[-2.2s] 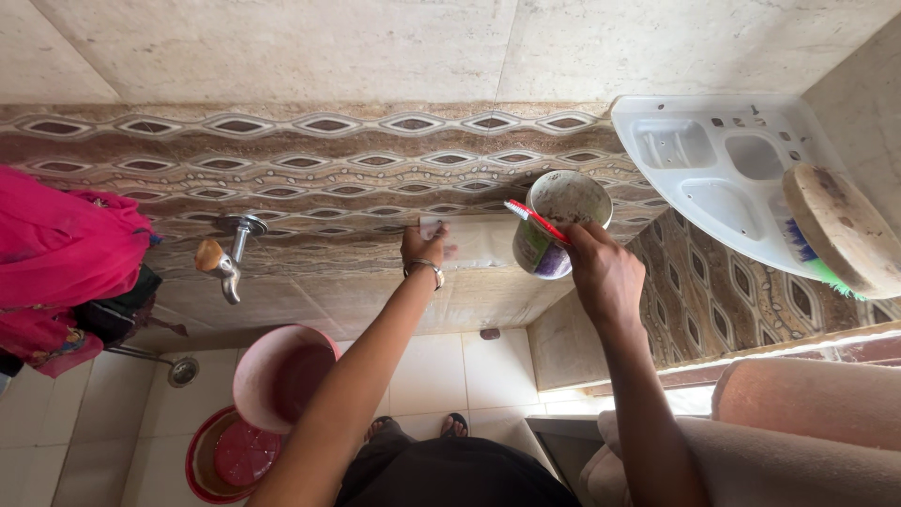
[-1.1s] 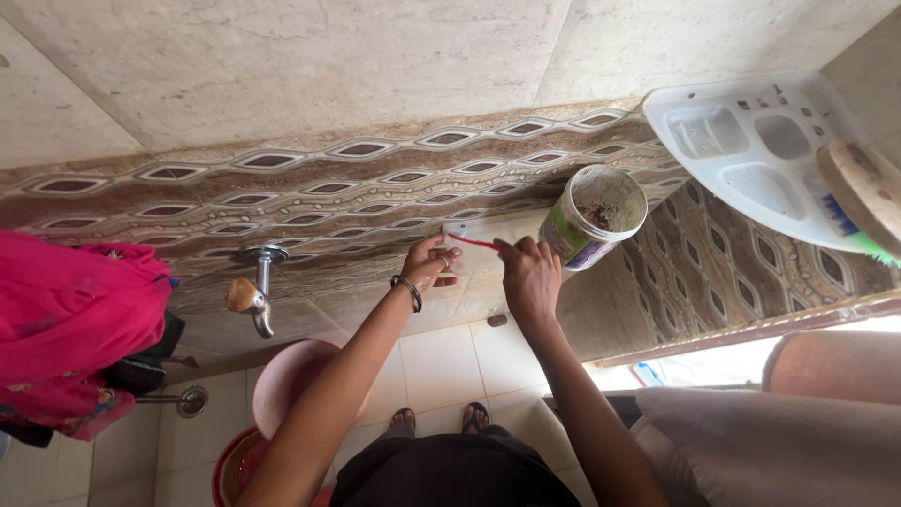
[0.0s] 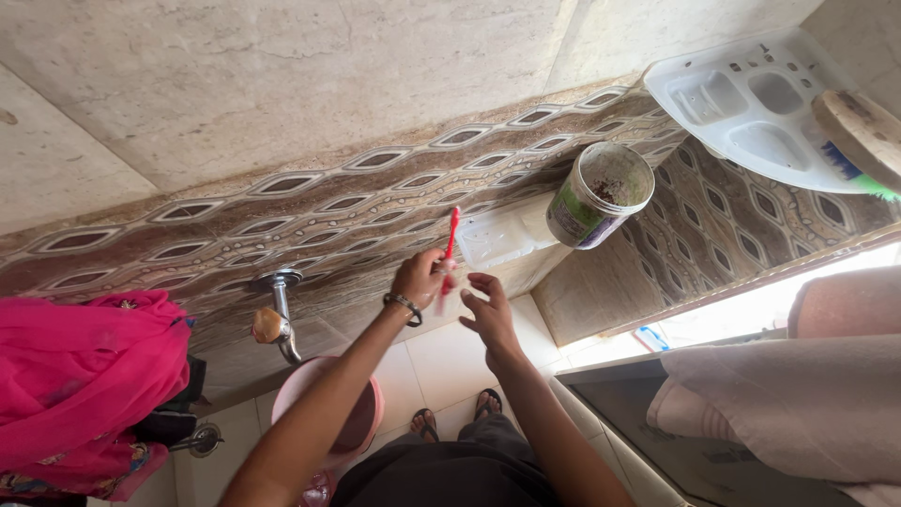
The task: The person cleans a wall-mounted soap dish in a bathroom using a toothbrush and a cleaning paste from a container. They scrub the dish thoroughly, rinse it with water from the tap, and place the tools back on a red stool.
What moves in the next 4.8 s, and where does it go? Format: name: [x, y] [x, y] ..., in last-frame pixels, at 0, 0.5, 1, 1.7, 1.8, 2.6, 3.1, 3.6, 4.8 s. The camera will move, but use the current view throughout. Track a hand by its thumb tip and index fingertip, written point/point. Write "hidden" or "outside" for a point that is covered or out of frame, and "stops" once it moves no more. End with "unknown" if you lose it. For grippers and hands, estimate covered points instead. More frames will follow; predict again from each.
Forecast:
red toothbrush: [449, 255] [431, 240] [433, 240] [448, 246] [431, 250] stops
white plastic tub with green and purple label: [600, 196] [600, 196] [600, 196] [600, 196] [600, 196] [600, 196] [600, 196] [600, 196] [609, 224]
left hand: [452, 261]/[451, 265] [428, 243]/[428, 244] [424, 249]/[427, 245] [445, 252]/[443, 255] [431, 253]/[429, 258] [442, 239]/[427, 251] [438, 248]/[428, 257] [433, 242]/[418, 253] [433, 244]/[418, 257]
right hand: [465, 293]/[470, 279] [503, 276]/[506, 263] [520, 269]/[522, 255] [527, 265]/[526, 252] [535, 263]/[533, 250] [539, 265]/[536, 253] [543, 263]/[539, 251] [539, 267]/[534, 252] [621, 238]/[623, 227]

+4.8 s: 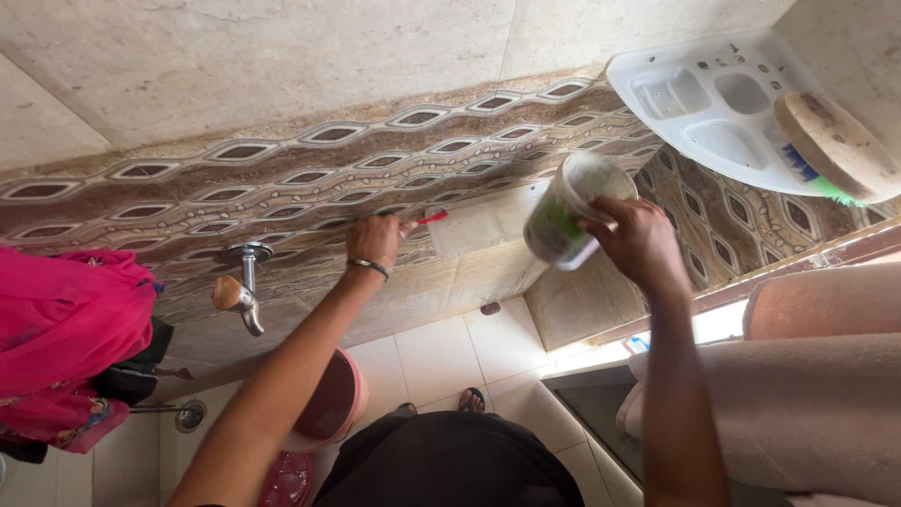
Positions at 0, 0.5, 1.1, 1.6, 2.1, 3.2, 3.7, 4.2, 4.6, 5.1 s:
red toothbrush: [408, 225] [414, 226] [414, 223] [415, 263] [419, 249] [441, 257] [446, 253] [425, 262] [436, 255] [422, 243]
white plastic tub with green and purple label: [577, 210] [505, 294] [552, 366] [500, 302] [597, 372] [568, 292] [551, 324] [519, 271] [579, 375] [531, 297]
left hand: [409, 223]/[395, 235] [416, 225]/[407, 232] [421, 217]/[404, 232] [425, 251]/[439, 263] [420, 226]/[440, 218] [433, 242]/[453, 231] [432, 228]/[455, 219] [419, 242]/[435, 230] [429, 233]/[451, 221] [452, 233]/[448, 225]
right hand: [583, 223]/[587, 213] [480, 265]/[473, 251] [535, 334]/[533, 319] [490, 285]/[482, 268] [574, 341]/[570, 330] [563, 296]/[552, 292] [554, 335]/[546, 326] [528, 292]/[515, 287] [563, 357]/[552, 350] [520, 294]/[506, 286]

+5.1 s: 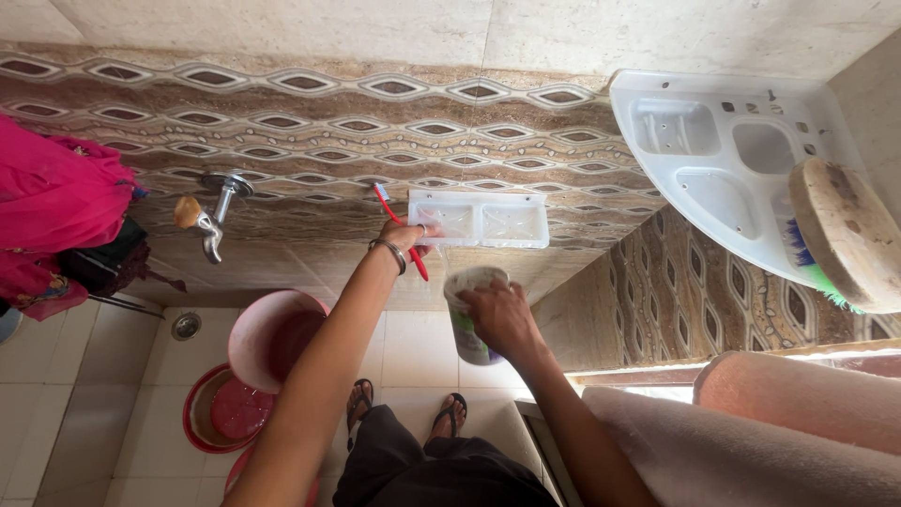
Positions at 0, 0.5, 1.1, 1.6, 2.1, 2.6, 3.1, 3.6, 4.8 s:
red toothbrush: [401, 230] [402, 220] [405, 216] [403, 246] [253, 343] [212, 425] [284, 417] [287, 403] [235, 433]
white plastic tub with green and purple label: [477, 315] [497, 335] [491, 313] [464, 287] [322, 310] [275, 369] [312, 384] [355, 371] [260, 364]
left hand: [434, 228]/[433, 220] [428, 204]/[420, 206] [432, 203]/[422, 214] [430, 232]/[431, 245] [271, 330]/[269, 346] [226, 414]/[228, 426] [286, 417]/[289, 409] [284, 397]/[285, 392] [234, 430]/[204, 405]
right hand: [468, 309]/[458, 296] [488, 331]/[482, 316] [488, 319]/[484, 307] [469, 317]/[464, 307] [338, 323]/[331, 310] [287, 373]/[276, 373] [323, 395]/[321, 392] [351, 392]/[352, 387] [271, 375]/[264, 369]

